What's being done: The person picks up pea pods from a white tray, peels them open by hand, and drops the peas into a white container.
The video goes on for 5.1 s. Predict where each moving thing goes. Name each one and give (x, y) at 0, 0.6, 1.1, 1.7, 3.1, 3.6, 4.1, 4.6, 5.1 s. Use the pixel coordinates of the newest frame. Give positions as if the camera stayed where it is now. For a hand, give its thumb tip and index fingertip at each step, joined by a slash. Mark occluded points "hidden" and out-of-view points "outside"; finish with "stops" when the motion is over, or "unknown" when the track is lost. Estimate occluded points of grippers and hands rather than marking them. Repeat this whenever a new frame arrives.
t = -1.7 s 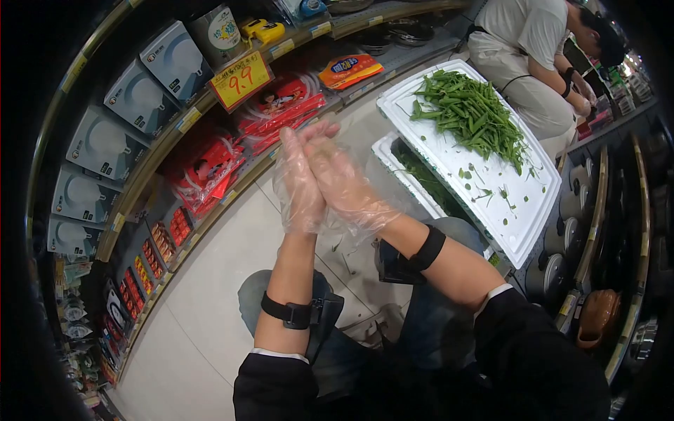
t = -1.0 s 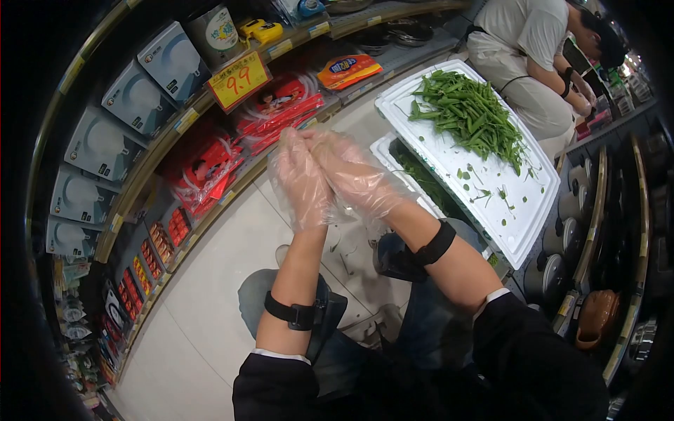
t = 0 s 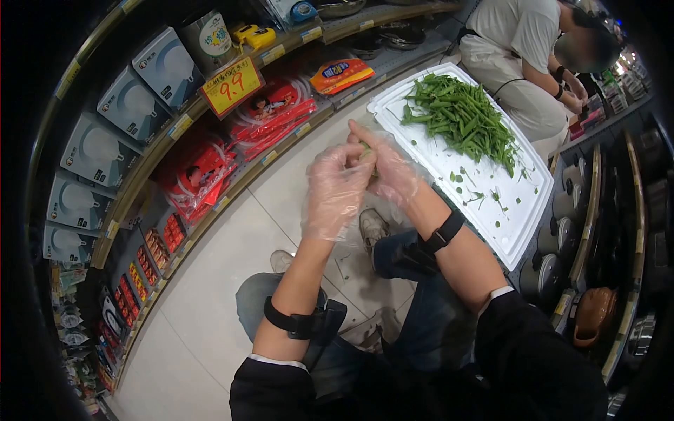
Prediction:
green pea pod: (364, 148) (362, 152) (363, 160) (344, 145) hidden hidden hidden hidden hidden
green pea pod: hidden hidden hidden hidden hidden hidden hidden (365, 177) (416, 197)
left hand: (372, 159)/(365, 156) (360, 149)/(357, 155) (357, 155)/(358, 160) (329, 125)/(342, 132) (377, 154)/(381, 163) (352, 153)/(360, 162) (369, 160)/(372, 166) (365, 157)/(374, 152) (411, 201)/(417, 197)
right hand: (356, 123)/(353, 142) (358, 111)/(351, 138) (354, 118)/(344, 136) (392, 112)/(395, 134) (548, 236)/(541, 236) (467, 154)/(469, 142) (493, 158)/(489, 157) (445, 178)/(444, 190) (444, 181)/(442, 171)

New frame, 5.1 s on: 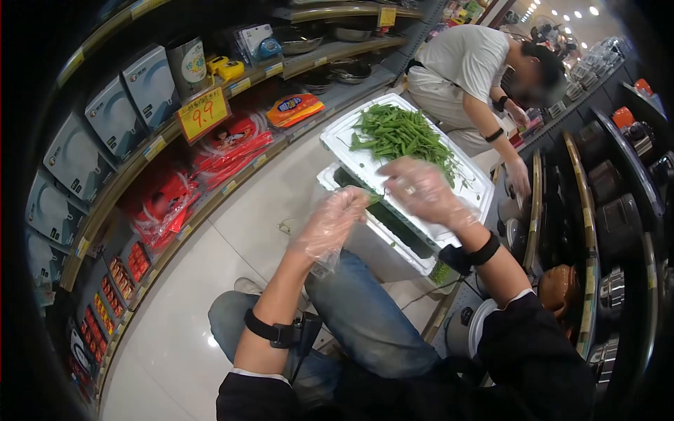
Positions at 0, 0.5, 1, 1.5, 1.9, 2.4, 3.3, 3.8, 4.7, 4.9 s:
green pea pod: (370, 198) (359, 197) (361, 209) (373, 237) (356, 205) (349, 194) (373, 208) (370, 206) hidden hidden
left hand: (366, 201)/(370, 199) (358, 208)/(357, 202) (366, 201)/(371, 195) (368, 205)/(373, 209) (352, 186)/(358, 188) (357, 185)/(360, 179) (374, 219)/(370, 208) (372, 213)/(373, 218) (352, 199)/(361, 205) (353, 195)/(359, 195)
right hand: (391, 183)/(388, 176) (364, 195)/(368, 209) (371, 197)/(381, 201) (373, 227)/(379, 226) (380, 225)/(386, 220) (405, 237)/(412, 238) (387, 206)/(379, 210) (383, 202)/(379, 205) (360, 197)/(361, 192) (352, 195)/(351, 190)

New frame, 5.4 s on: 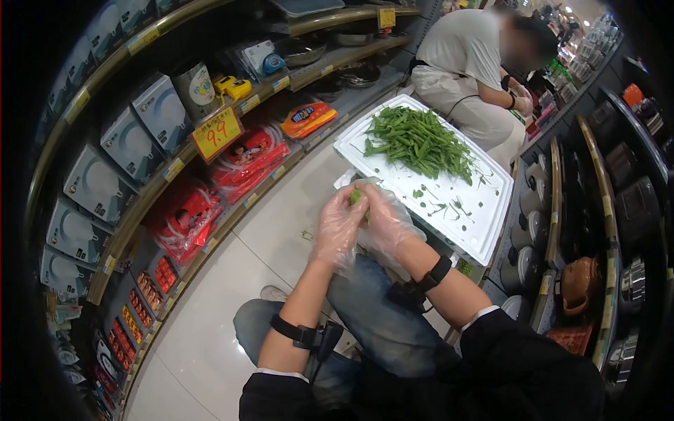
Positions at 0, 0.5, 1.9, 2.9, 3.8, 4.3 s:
green pea pod: (355, 197) (363, 202) (388, 186) hidden hidden hidden
left hand: (366, 199)/(363, 186) (364, 193)/(356, 193) (383, 163)/(379, 175) (389, 175)/(389, 190) (321, 171)/(335, 180) (280, 168)/(281, 196)
right hand: (365, 182)/(350, 193) (367, 181)/(352, 186) (392, 178)/(403, 196) (496, 270)/(484, 266) (333, 258)/(321, 250) (415, 157)/(422, 159)

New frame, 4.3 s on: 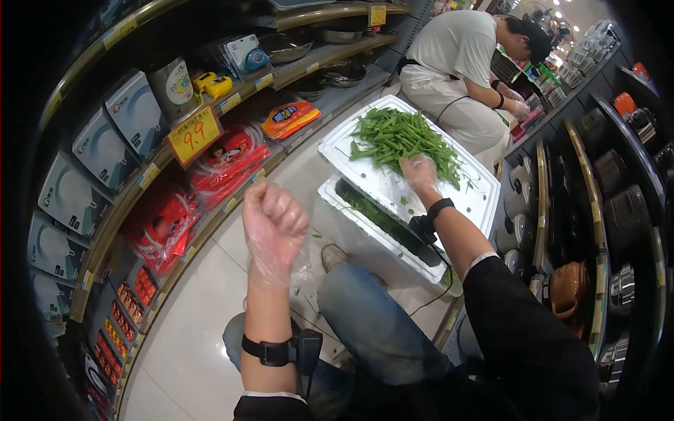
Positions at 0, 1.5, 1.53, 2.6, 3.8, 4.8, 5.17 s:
green pea pod: hidden hidden hidden (297, 198) (309, 205) (300, 192) (290, 192)
left hand: (265, 180)/(266, 212) (279, 229)/(273, 225) (281, 227)/(273, 225) (301, 205)/(295, 209) (298, 198)/(310, 218) (304, 198)/(297, 186) (292, 197)/(289, 190)
right hand: (404, 162)/(411, 164) (263, 216)/(276, 217) (265, 215)/(280, 217) (288, 185)/(309, 206) (302, 187)/(313, 206) (309, 182)/(305, 190) (297, 192)/(293, 198)

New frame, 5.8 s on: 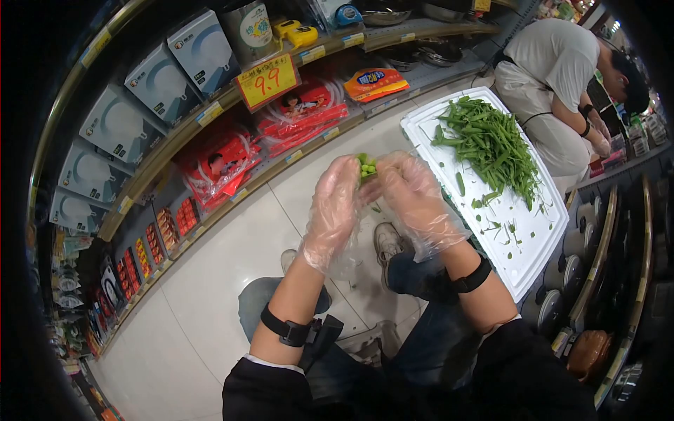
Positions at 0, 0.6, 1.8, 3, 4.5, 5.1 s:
green pea pod: (366, 167) (376, 165) hidden (366, 167) (434, 170) hidden
left hand: (351, 161)/(365, 157) (374, 165)/(375, 167) (379, 164)/(392, 169) (370, 165)/(382, 173) (370, 176)/(373, 186) (352, 167)/(352, 187)
right hand: (381, 168)/(374, 175) (382, 168)/(383, 178) (403, 169)/(404, 177) (379, 175)/(378, 179) (438, 158)/(440, 161) (424, 137)/(414, 158)

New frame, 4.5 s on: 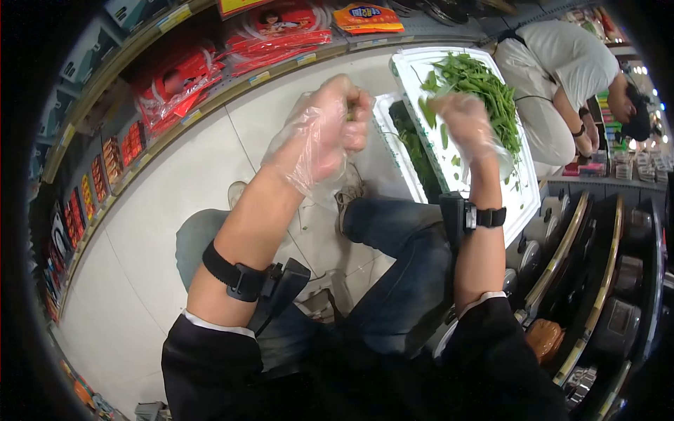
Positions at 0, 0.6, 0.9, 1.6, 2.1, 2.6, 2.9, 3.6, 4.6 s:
handful of shelled green peas: hidden (334, 109) (349, 98) (390, 71) (440, 209) (452, 262) (455, 278) hidden hidden
left hand: (360, 94)/(361, 106) (339, 78)/(335, 101) (339, 77)/(328, 102) (462, 33)/outside (392, 40)/outside (387, 49)/(370, 135) (513, 303)/(502, 273) (416, 211)/(420, 197) (424, 150)/(410, 126)
right hand: (437, 100)/(436, 103) (430, 70)/(410, 90) (419, 92)/(425, 105) (417, 56)/(387, 30) (390, 53)/(384, 22) (451, 197)/(452, 230) (466, 275)/(457, 274) (488, 174)/(494, 164) (518, 134)/(510, 134)

